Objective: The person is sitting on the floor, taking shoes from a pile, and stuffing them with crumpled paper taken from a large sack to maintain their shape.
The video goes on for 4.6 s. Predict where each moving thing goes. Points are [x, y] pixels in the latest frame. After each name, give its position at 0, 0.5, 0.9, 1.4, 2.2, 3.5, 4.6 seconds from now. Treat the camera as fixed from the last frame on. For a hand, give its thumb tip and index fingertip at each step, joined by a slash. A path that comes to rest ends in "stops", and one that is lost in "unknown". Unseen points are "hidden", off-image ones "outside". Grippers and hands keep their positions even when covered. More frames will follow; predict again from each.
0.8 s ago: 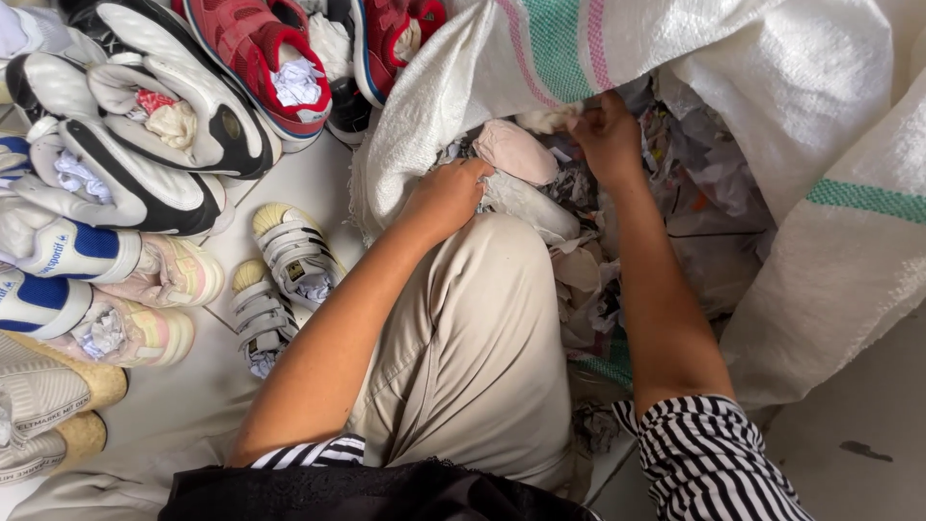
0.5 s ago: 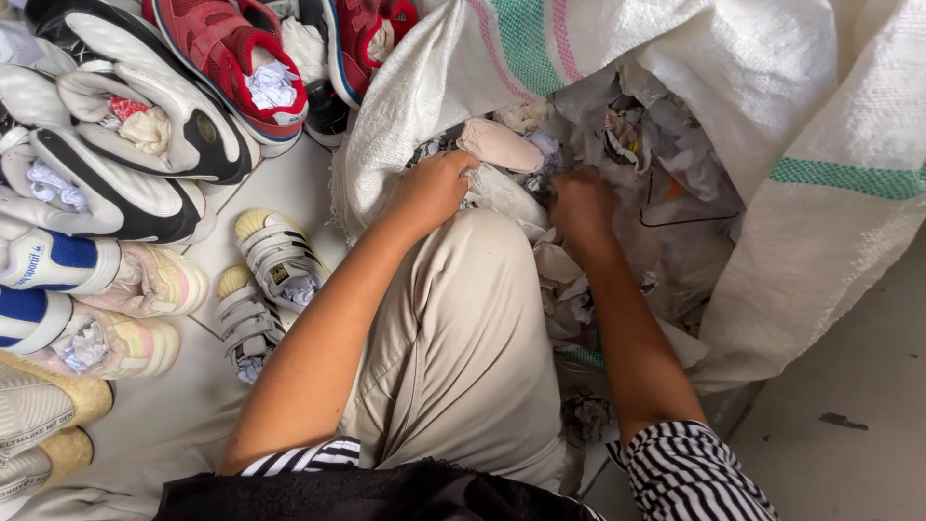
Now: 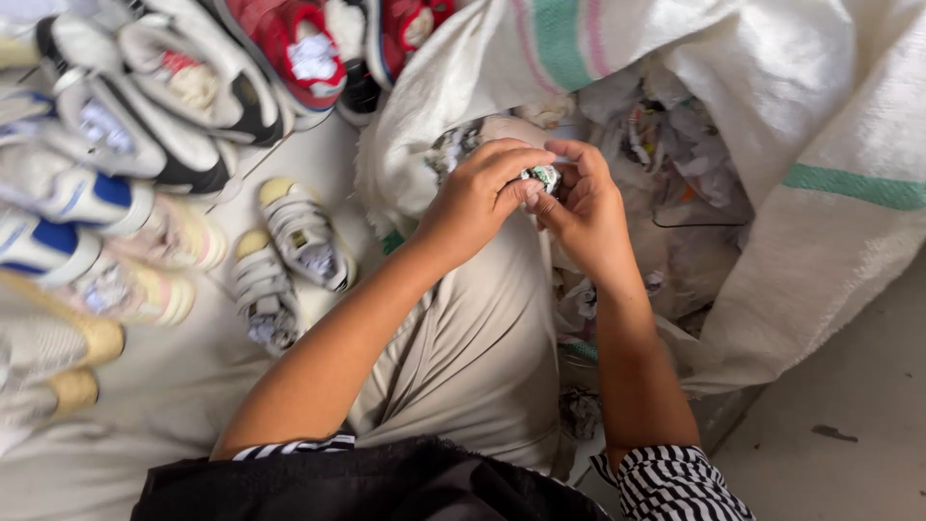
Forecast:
crumpled dark-printed paper wad: [541, 179] [296, 346] [276, 331] [272, 333] [281, 333] [265, 326] [265, 326]
left hand: [537, 179]/[551, 152] [297, 373]/[279, 321] [280, 346]/[269, 326] [273, 370]/[249, 336] [304, 354]/[267, 329] [414, 210]/[416, 208] [384, 213]/[384, 218]
right hand: [531, 190]/[552, 146] [303, 335]/[281, 330] [298, 327]/[293, 333] [307, 357]/[282, 346] [303, 333]/[290, 317] [434, 185]/[445, 159] [436, 163]/[436, 147]

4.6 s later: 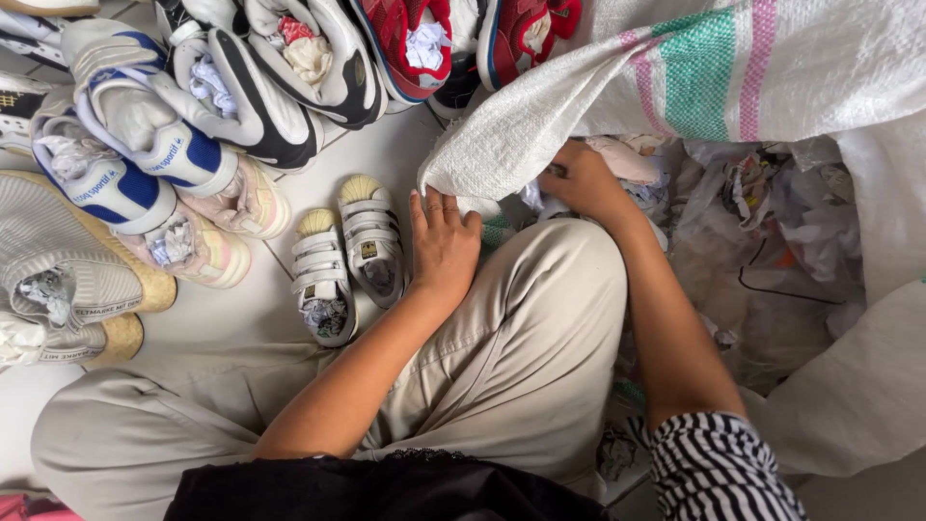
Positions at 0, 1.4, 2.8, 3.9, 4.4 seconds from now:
small white velcro sneaker with yellowish toe: [323, 276] [323, 276] [323, 276] [304, 285] [335, 287]
small white velcro sneaker with yellowish toe: [373, 240] [373, 240] [371, 235] [373, 236] [356, 269]
crumpled bluish-white paper wad: hidden [381, 249] [389, 264] hidden [371, 289]
left hand: [465, 221]/[465, 226] [386, 245]/[386, 225] [370, 298]/[374, 273] [362, 321]/[356, 282] [329, 316]/[310, 295]
right hand: [529, 178]/[530, 160] [381, 282]/[384, 213] [398, 276]/[407, 260] [412, 281]/[407, 258] [374, 306]/[389, 255]

